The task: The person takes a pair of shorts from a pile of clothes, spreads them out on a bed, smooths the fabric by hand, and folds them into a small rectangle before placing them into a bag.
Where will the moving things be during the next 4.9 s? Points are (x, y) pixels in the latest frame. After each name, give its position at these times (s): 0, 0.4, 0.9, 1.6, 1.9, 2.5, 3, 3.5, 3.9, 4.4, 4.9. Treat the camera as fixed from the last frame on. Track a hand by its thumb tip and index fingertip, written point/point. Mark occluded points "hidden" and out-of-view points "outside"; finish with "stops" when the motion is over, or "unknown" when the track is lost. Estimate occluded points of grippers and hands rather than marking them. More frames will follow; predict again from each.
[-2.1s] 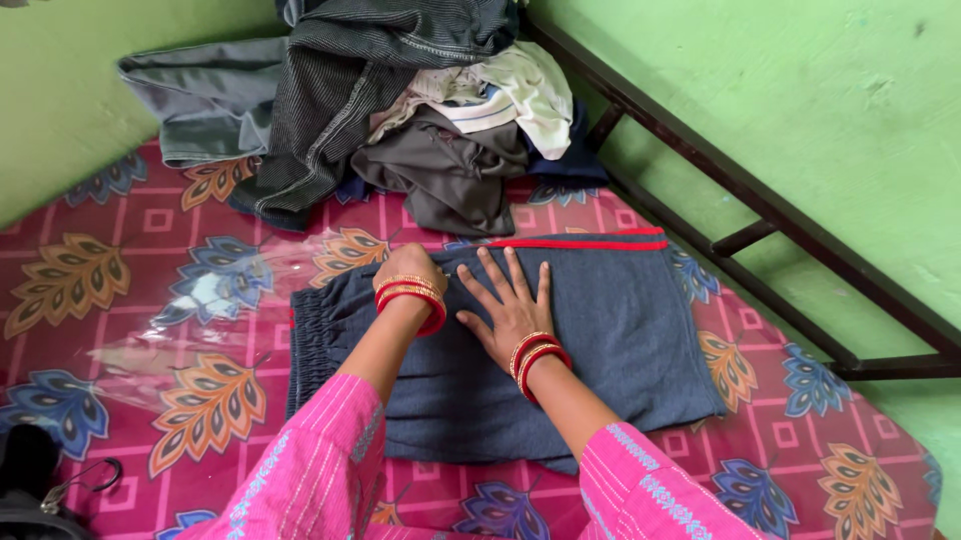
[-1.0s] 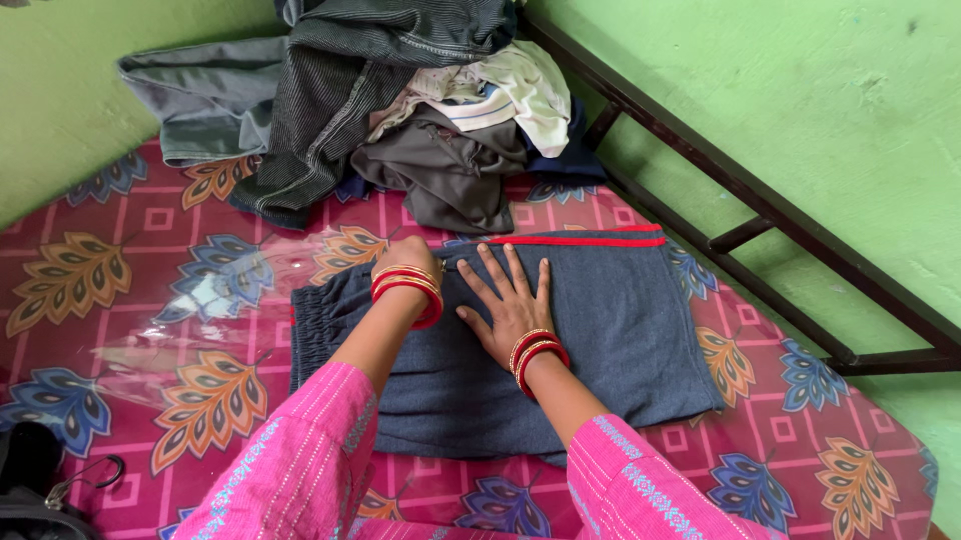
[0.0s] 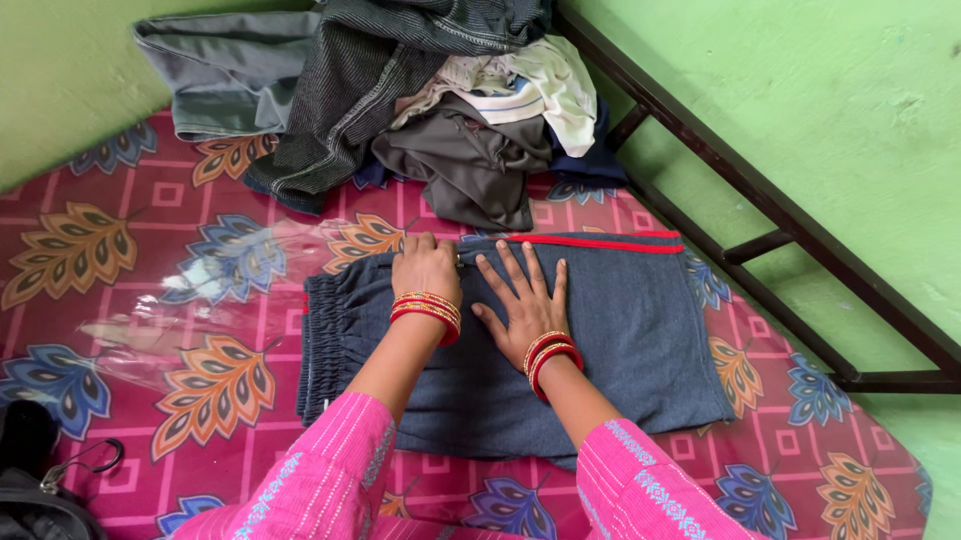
left hand: (447, 269)/(447, 250) (464, 264)/(468, 253) (453, 269)/(454, 251) (459, 264)/(452, 253) (454, 272)/(443, 259) (442, 257)/(440, 252) (405, 285)/(392, 250) (432, 334)/(385, 258) (422, 336)/(378, 259) (417, 339)/(372, 264) (440, 476)/(452, 419)
right hand: (475, 306)/(480, 255) (472, 310)/(479, 260) (472, 311)/(480, 260) (475, 311)/(474, 268) (475, 310)/(474, 267) (477, 310)/(474, 267) (478, 307)/(474, 262) (404, 347)/(410, 286) (630, 322)/(663, 281) (553, 374)/(569, 306) (557, 448)/(545, 420)

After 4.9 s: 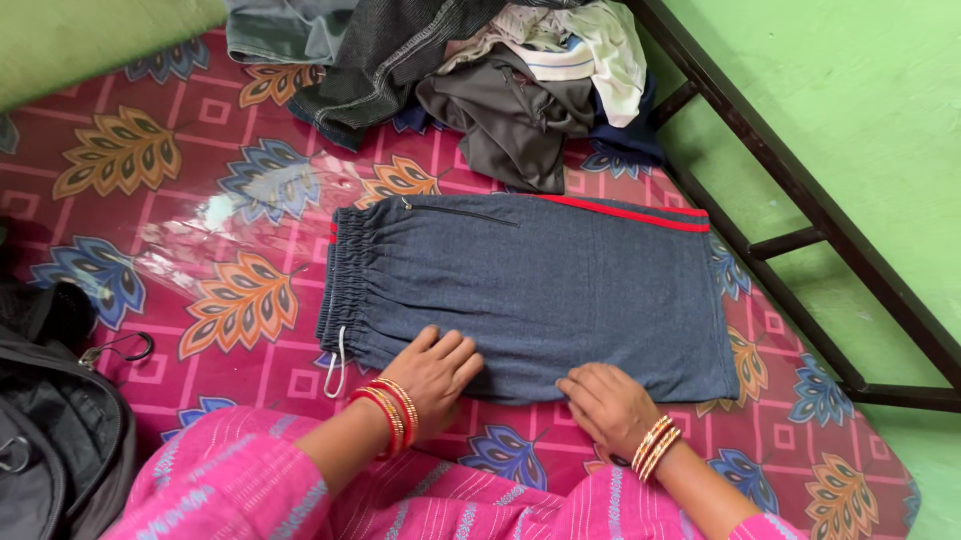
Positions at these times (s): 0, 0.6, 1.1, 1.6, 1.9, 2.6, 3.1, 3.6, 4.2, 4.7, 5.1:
dark blue shorts with red stripes: (526, 300) (522, 276) (520, 276) (523, 269) (512, 267) (520, 270) (521, 263) (512, 262) stops
left hand: (454, 415)/(472, 365) (436, 285)/(437, 285) (435, 286)/(432, 284) (438, 283)/(428, 286) (527, 305)/(500, 236) (464, 291)/(459, 228) (460, 286)/(456, 223) (461, 286)/(457, 223) (462, 288)/(457, 223) (431, 288)/(411, 202) (432, 292)/(412, 207)
right hand: (567, 407)/(559, 380) (577, 274)/(582, 259) (613, 325)/(624, 269) (460, 344)/(451, 280) (466, 325)/(455, 274) (641, 315)/(661, 270) (467, 294)/(483, 232) (633, 264)/(676, 223) (566, 267)/(597, 219) (567, 269)/(598, 224) (505, 278)/(534, 219)

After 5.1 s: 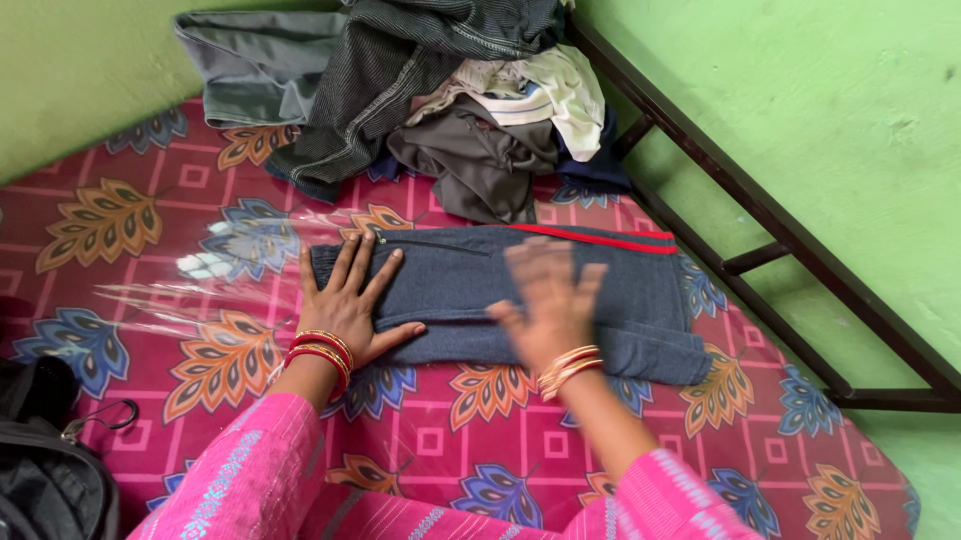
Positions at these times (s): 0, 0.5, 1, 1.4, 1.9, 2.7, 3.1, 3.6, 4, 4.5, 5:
dark blue shorts with red stripes: (499, 300) (505, 300) (508, 313) (504, 312) (464, 302) (468, 320) (466, 313) (456, 303) (452, 308) (451, 312) (470, 319)
left hand: (422, 329)/(396, 248) (423, 331)/(401, 249) (416, 339)/(413, 258) (416, 338)/(412, 257) (464, 320)/(479, 331) (443, 329)/(431, 277) (440, 303)/(432, 275) (465, 316)/(456, 317) (444, 290)/(442, 285) (379, 315)/(361, 272) (427, 309)/(362, 255)
right hand: (492, 310)/(515, 250) (610, 317)/(631, 267) (675, 383)/(688, 372) (659, 370)/(672, 369) (570, 312)/(588, 281) (538, 328)/(545, 312) (448, 412)/(456, 312) (513, 362)/(489, 285) (478, 370)/(463, 293) (448, 341)/(472, 285) (515, 327)/(542, 285)

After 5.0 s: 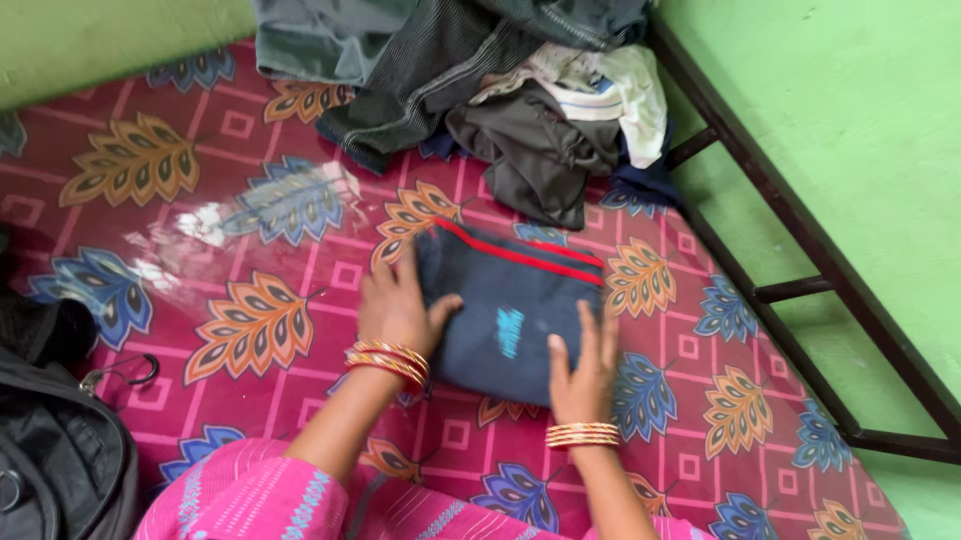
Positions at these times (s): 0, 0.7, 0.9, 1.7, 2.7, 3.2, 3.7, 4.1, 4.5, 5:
dark blue shorts with red stripes: (506, 318) (527, 326) (529, 329) (517, 318) (519, 315) (522, 316) (525, 318) (524, 312) (520, 305) (557, 283)
left hand: (460, 300)/(402, 235) (541, 325)/(540, 265) (510, 327)/(504, 258) (482, 307)/(487, 251) (482, 310)/(486, 251) (483, 310)/(487, 251) (521, 321)/(499, 251) (519, 314)/(501, 251) (496, 290)/(423, 231) (487, 278)/(479, 220)
right hand: (552, 334)/(585, 294) (542, 333)/(565, 270) (526, 318)/(572, 273) (577, 313)/(606, 278) (521, 302)/(543, 254) (498, 323)/(528, 273) (523, 320)/(566, 271) (526, 322)/(569, 268) (521, 309)/(564, 263) (633, 298)/(641, 281)

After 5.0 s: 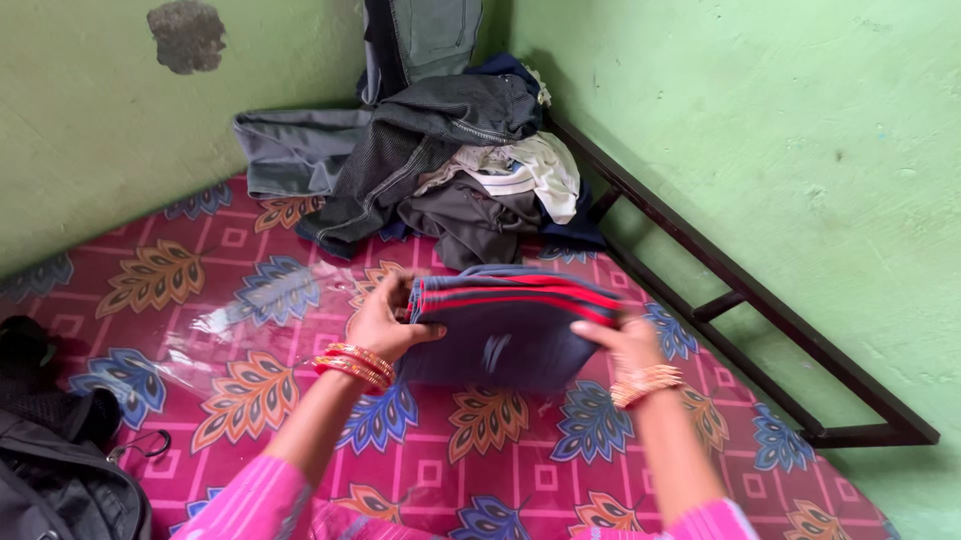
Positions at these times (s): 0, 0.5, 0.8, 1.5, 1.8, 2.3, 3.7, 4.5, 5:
dark blue shorts with red stripes: (508, 327) (501, 371) stops
left hand: (440, 332)/(428, 284) (442, 388)/(452, 365) (477, 367)/(465, 313) (466, 353)/(444, 303) (429, 332)/(418, 302) (413, 322)/(404, 319) (466, 345)/(419, 290) (454, 339)/(419, 303) (456, 333)/(419, 310)
right hand: (581, 330)/(588, 314) (581, 369)/(567, 356) (477, 371)/(493, 321) (511, 338)/(532, 294) (516, 341)/(538, 299) (513, 341)/(535, 300) (513, 341)/(536, 301) (554, 328)/(554, 308) (511, 329)/(522, 289)

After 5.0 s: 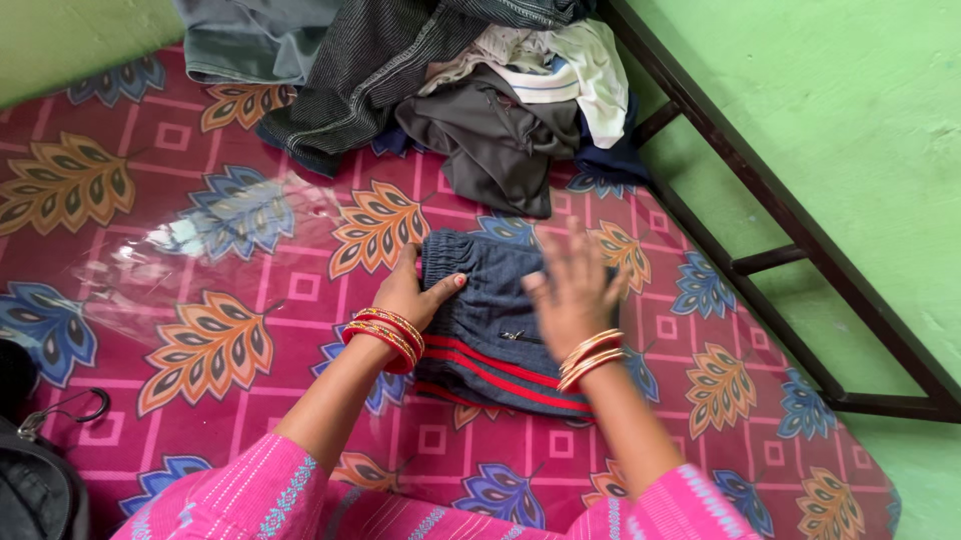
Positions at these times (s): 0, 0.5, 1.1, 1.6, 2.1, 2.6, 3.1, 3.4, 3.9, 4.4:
dark blue shorts with red stripes: (506, 321) (520, 320) (555, 327) (493, 337) (487, 323) (472, 304) (475, 313) (494, 345) (491, 305) (489, 298)
left hand: (465, 277)/(418, 245) (496, 305)/(493, 244) (556, 431)/(557, 308) (448, 374)/(486, 354) (429, 355)/(446, 339) (411, 288)/(411, 293) (430, 318)/(376, 291) (444, 340)/(431, 300) (423, 309)/(448, 286) (447, 346)/(466, 289)
right hand: (528, 279)/(545, 233) (550, 297)/(602, 257) (624, 331)/(606, 326) (611, 424)/(643, 327) (551, 376)/(542, 340) (533, 300)/(561, 252) (485, 317)/(481, 249) (514, 357)/(512, 311) (486, 379)/(487, 322) (477, 304)/(498, 250)

